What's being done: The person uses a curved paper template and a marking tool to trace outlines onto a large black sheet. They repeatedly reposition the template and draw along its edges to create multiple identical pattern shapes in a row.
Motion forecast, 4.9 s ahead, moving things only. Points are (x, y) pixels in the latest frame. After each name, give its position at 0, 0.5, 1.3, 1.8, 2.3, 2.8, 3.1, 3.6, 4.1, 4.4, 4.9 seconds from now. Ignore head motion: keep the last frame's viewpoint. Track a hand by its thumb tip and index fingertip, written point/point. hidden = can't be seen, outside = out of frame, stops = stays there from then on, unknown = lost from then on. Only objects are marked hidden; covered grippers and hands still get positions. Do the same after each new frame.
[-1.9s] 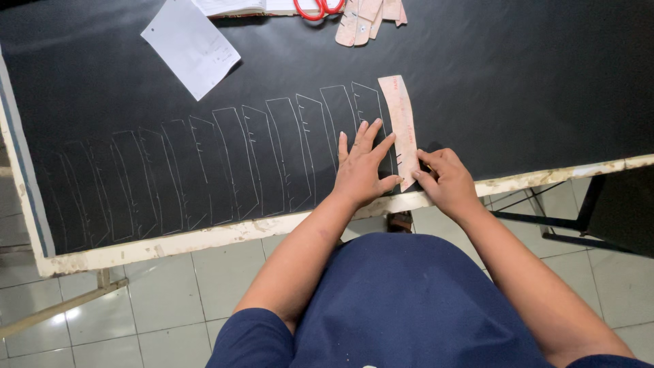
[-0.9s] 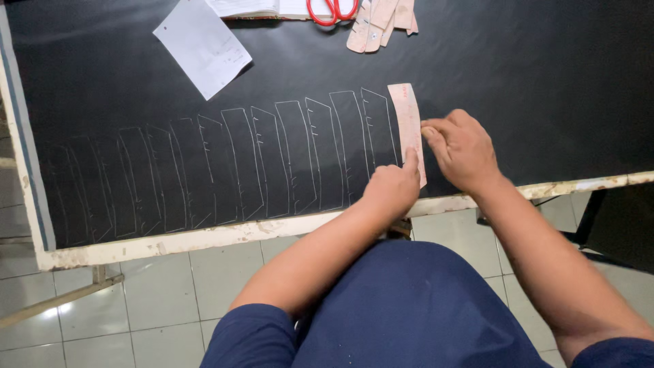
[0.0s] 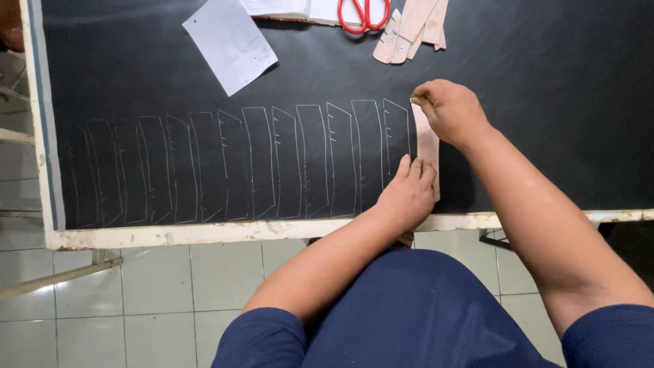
thin gold marking pen: (414, 100) (431, 96) (443, 196) (438, 111) (438, 119) (438, 184) (440, 191) (439, 202) (421, 213) (421, 206) (422, 191)
left hand: (427, 192)/(429, 171) (426, 193)/(429, 171) (413, 188)/(417, 184) (407, 188)/(419, 171) (411, 192)/(419, 172) (406, 188)/(417, 172) (406, 188)/(420, 165) (411, 190)/(423, 162) (408, 183)/(425, 162) (408, 177)/(422, 165) (411, 170)/(423, 166)
right hand: (415, 98)/(417, 96) (432, 89)/(434, 88) (446, 200)/(448, 195) (449, 115)/(446, 109) (442, 112)/(442, 112) (439, 186)/(440, 181) (446, 197)/(444, 191) (444, 206)/(443, 201) (425, 217)/(425, 213) (426, 210)/(425, 205) (427, 194)/(427, 188)

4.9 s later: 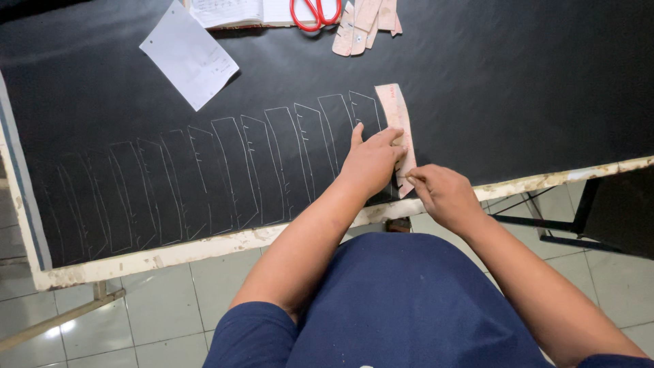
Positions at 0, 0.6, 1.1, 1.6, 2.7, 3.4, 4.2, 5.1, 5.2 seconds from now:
curved tan paper template with notches: (403, 139) (403, 139) (403, 139) (403, 139) (405, 108) (414, 138) stops
thin gold marking pen: (406, 178) (410, 158) (405, 164) (403, 157) hidden hidden hidden hidden (447, 153)
left hand: (393, 159)/(405, 152) (388, 154)/(402, 151) (387, 154)/(403, 151) (387, 154)/(401, 152) (393, 171)/(377, 116) (407, 175)/(401, 134) (410, 170)/(400, 134) stops
right hand: (411, 179)/(411, 174) (415, 160)/(416, 157) (410, 163)/(412, 159) (405, 159)/(408, 155) (426, 126)/(420, 123) (438, 145)/(431, 127) (432, 173)/(426, 143) stops

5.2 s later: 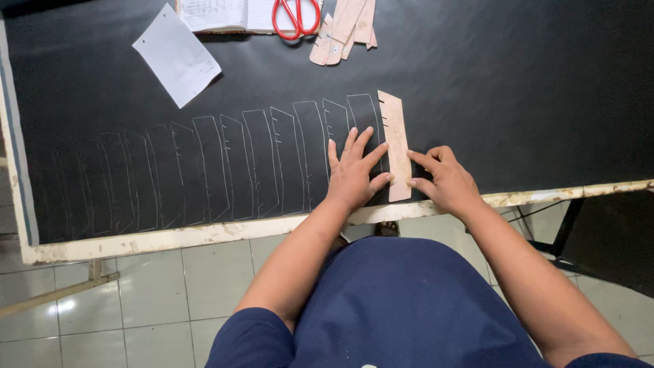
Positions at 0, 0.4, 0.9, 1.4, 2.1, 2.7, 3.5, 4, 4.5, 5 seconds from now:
curved tan paper template with notches: (396, 146) (398, 146) (404, 142) (406, 144) (408, 145) (410, 145) (405, 146) stops
thin gold marking pen: (427, 165) (413, 159) (395, 153) (400, 122) (398, 105) (395, 90) (423, 150) (423, 204) (401, 204) (430, 171)
left hand: (390, 177)/(386, 146) (389, 181)/(400, 167) (410, 184)/(407, 160) (410, 181)/(410, 173) (406, 180)/(411, 174) (406, 179)/(412, 173) (400, 179)/(409, 167) (399, 184)/(408, 156) (395, 168)/(405, 160) (388, 174)/(399, 162)
right hand: (411, 183)/(411, 153) (413, 182)/(412, 156) (395, 147)/(398, 147) (401, 117)/(404, 116) (400, 105)/(403, 104) (396, 87)/(398, 87) (428, 151)/(431, 147) (429, 208)/(431, 203) (407, 208)/(407, 203) (434, 169)/(426, 175)

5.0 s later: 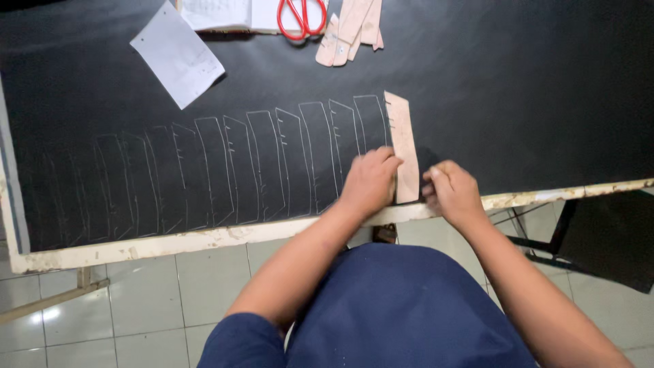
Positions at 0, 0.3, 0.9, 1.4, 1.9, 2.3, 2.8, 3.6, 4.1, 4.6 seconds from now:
curved tan paper template with notches: (404, 147) (401, 146) (430, 176) (419, 138) (417, 139) (417, 138) (418, 138) (420, 136) (422, 131) (423, 138)
thin gold marking pen: (432, 172) (423, 190) (433, 178) (443, 168) (442, 173) (444, 172) (443, 173) (439, 153) (417, 149) (412, 110)
left hand: (391, 175)/(401, 163) (402, 178)/(385, 165) (405, 160)/(410, 143) (411, 188)/(408, 146) (411, 190)/(407, 147) (410, 189)/(408, 146) (412, 188)/(409, 145) (421, 188)/(417, 168) (429, 187)/(418, 159) (436, 184)/(430, 169)
right hand: (436, 170)/(428, 176) (431, 185)/(419, 183) (454, 192)/(444, 192) (430, 175)/(432, 154) (432, 186)/(428, 155) (432, 186)/(428, 154) (431, 185)/(429, 156) (441, 159)/(436, 147) (416, 148)/(416, 144) (411, 110)/(415, 106)

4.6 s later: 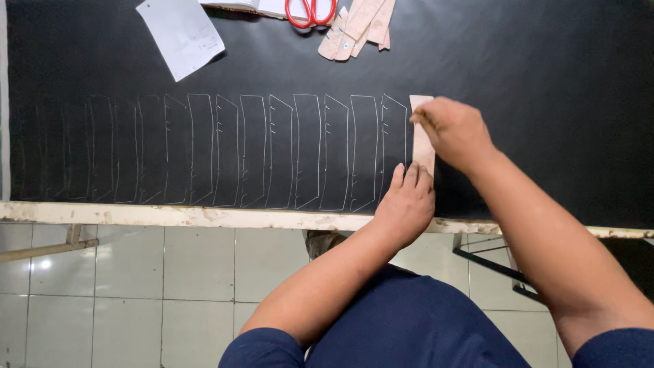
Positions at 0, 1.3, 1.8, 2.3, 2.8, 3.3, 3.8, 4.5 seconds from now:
thin gold marking pen: (414, 119) (440, 177) (440, 201) (415, 212) (417, 200) (421, 182) (423, 172) (457, 180)
left hand: (427, 198)/(424, 182) (418, 196)/(424, 184) (407, 189)/(416, 186) (410, 183)/(413, 182) (405, 179)/(409, 185) (407, 172)/(414, 178) (409, 168)/(421, 164) (397, 182)/(419, 162)
right hand: (413, 118)/(418, 115) (446, 179)/(447, 174) (442, 205)/(443, 200) (422, 217)/(420, 212) (423, 201)/(423, 198) (425, 184)/(428, 181) (425, 173)/(427, 170) (447, 184)/(436, 176)

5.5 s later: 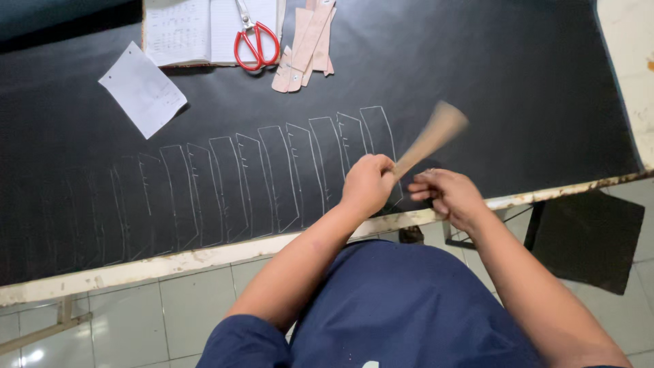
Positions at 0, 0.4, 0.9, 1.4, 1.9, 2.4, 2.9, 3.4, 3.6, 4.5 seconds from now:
curved tan paper template with notches: (427, 141) (409, 164) (402, 155) (403, 156) (402, 156) (402, 156) (404, 154) stops
thin gold marking pen: (429, 176) (437, 162) (428, 166) (428, 172) (429, 172) (426, 173) (410, 138) (400, 139) (398, 130) (394, 111)
left hand: (392, 173)/(391, 168) (395, 165)/(394, 134) (398, 188)/(391, 153) (398, 189)/(393, 153) (397, 188)/(392, 153) (400, 186)/(393, 152) (413, 186)/(404, 163) (418, 189)/(415, 179) (418, 188)/(414, 175) (412, 193)/(415, 183)
right hand: (428, 175)/(417, 180) (425, 173)/(422, 175) (418, 174)/(416, 161) (419, 188)/(415, 164) (419, 188)/(415, 165) (419, 188)/(414, 164) (415, 144)/(414, 139) (398, 142)/(400, 140) (401, 130)/(401, 129) (395, 108)/(395, 106)

